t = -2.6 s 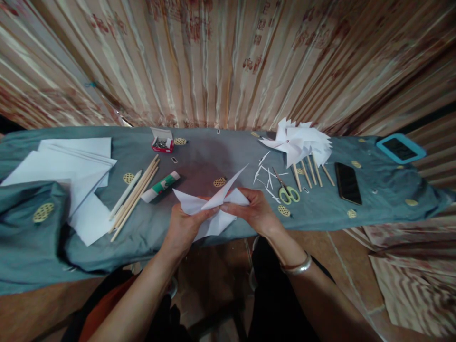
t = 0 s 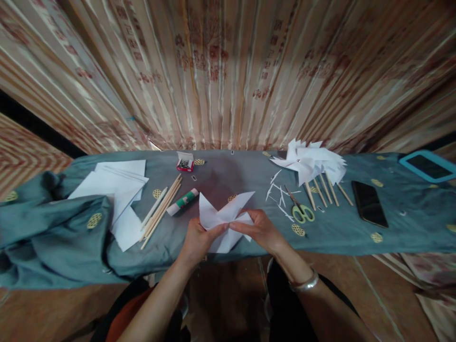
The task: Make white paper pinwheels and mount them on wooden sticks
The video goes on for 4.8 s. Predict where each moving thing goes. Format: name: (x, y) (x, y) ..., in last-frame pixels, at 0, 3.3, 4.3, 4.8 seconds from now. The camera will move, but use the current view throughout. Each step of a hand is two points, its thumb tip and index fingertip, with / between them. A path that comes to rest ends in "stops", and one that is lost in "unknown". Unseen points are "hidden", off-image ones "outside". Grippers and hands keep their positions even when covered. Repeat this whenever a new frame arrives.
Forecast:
white paper pinwheel on a wooden stick: (226, 222) (248, 235) (230, 219) (229, 224)
right hand: (230, 225)/(229, 223) (260, 230)/(254, 230) (233, 214)/(233, 213) (232, 221)/(234, 218)

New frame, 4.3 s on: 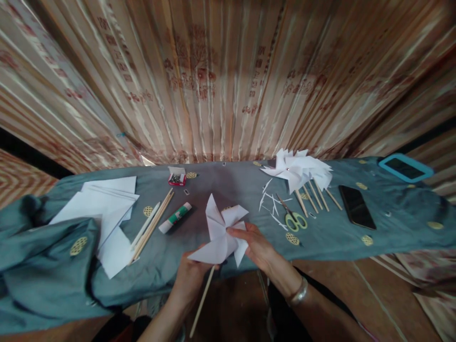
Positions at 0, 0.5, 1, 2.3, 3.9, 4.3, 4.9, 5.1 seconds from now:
white paper pinwheel on a wooden stick: (224, 234) (222, 240) (214, 240) (227, 250) (228, 249) (228, 250) (228, 246) (227, 236)
left hand: (219, 259)/(216, 265) (219, 267)/(217, 276) (214, 266)/(215, 269) (236, 286)/(230, 284) (240, 277)/(239, 281) (242, 276)/(240, 281) (241, 277)/(239, 277) (241, 276)/(238, 271)
right hand: (226, 229)/(227, 227) (225, 237)/(227, 233) (217, 238)/(221, 234) (227, 246)/(232, 243) (227, 248)/(232, 242) (228, 248)/(233, 240) (224, 246)/(232, 239) (222, 223)/(229, 229)

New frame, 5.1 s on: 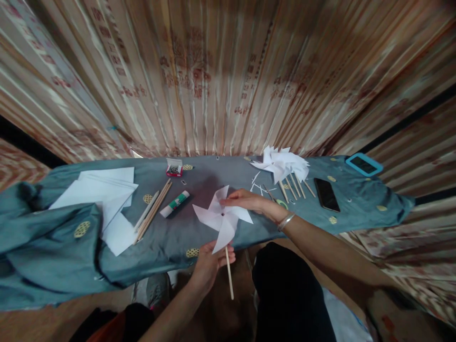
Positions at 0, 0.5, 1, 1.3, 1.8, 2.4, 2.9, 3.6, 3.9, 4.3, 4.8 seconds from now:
white paper pinwheel on a wooden stick: (222, 216) (200, 181) (201, 177) (206, 171) (213, 167) (225, 170) (223, 169) (226, 170) (227, 171) (228, 173) (233, 178)
left hand: (234, 245)/(231, 244) (214, 204)/(213, 205) (215, 197)/(213, 198) (219, 198)/(216, 197) (223, 203)/(221, 201) (229, 207)/(227, 206) (228, 206)/(227, 205) (229, 206)/(229, 206) (230, 207)/(230, 207) (229, 209)/(230, 207) (231, 214)/(232, 213)
right hand: (218, 204)/(224, 212) (237, 199)/(235, 200) (214, 228)/(217, 234) (217, 221)/(217, 227) (234, 200)/(233, 206) (248, 183)/(247, 188) (238, 189)/(239, 200) (235, 194)/(234, 203) (236, 195)/(235, 204) (232, 202)/(232, 205) (259, 180)/(257, 176)

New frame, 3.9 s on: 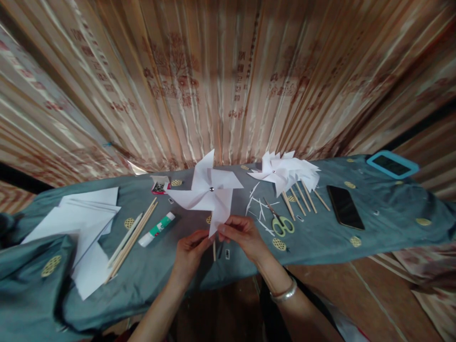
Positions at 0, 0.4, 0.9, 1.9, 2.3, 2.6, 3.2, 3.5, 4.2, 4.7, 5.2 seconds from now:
white paper pinwheel on a wooden stick: (212, 191) (214, 192) (223, 197) (213, 193) (212, 193) (215, 194) (219, 196) (216, 195) (210, 193) stops
right hand: (218, 226)/(219, 235) (216, 232)/(218, 234) (253, 199)/(251, 193) (234, 212)/(235, 216) (223, 220)/(225, 225) (217, 225)/(218, 229) (251, 198)/(250, 194) (242, 201)/(242, 201) (231, 213)/(233, 216) (223, 220)/(225, 223) (215, 225)/(215, 228)

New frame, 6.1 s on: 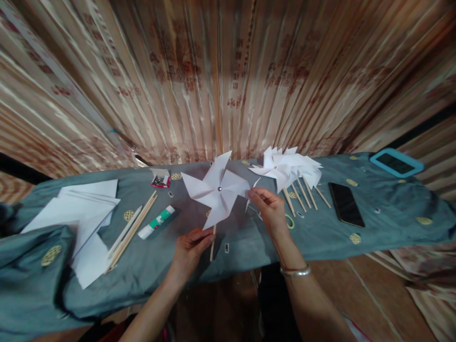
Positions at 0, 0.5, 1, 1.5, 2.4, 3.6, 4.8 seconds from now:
white paper pinwheel on a wooden stick: (219, 190) (212, 187) (208, 185) (211, 187) (219, 190) (213, 188) (216, 188)
right hand: (249, 193)/(250, 191) (240, 201)/(242, 204) (224, 214)/(228, 220) (215, 222)/(218, 225) (254, 194)/(253, 191) (232, 215)/(232, 217) (226, 219)/(224, 226)

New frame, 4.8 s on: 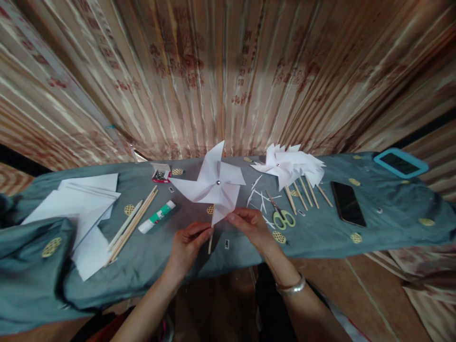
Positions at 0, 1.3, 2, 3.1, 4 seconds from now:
white paper pinwheel on a wooden stick: (217, 183) (223, 187) (225, 188) (221, 184) (275, 154)
left hand: (213, 230)/(215, 230) (217, 233)/(219, 229) (219, 235)/(222, 234) (221, 230)/(223, 228) (223, 238)/(224, 231)
right hand: (227, 215)/(225, 222) (234, 208)/(233, 217) (222, 210)/(224, 220) (219, 220)/(219, 224) (272, 191)/(270, 194)

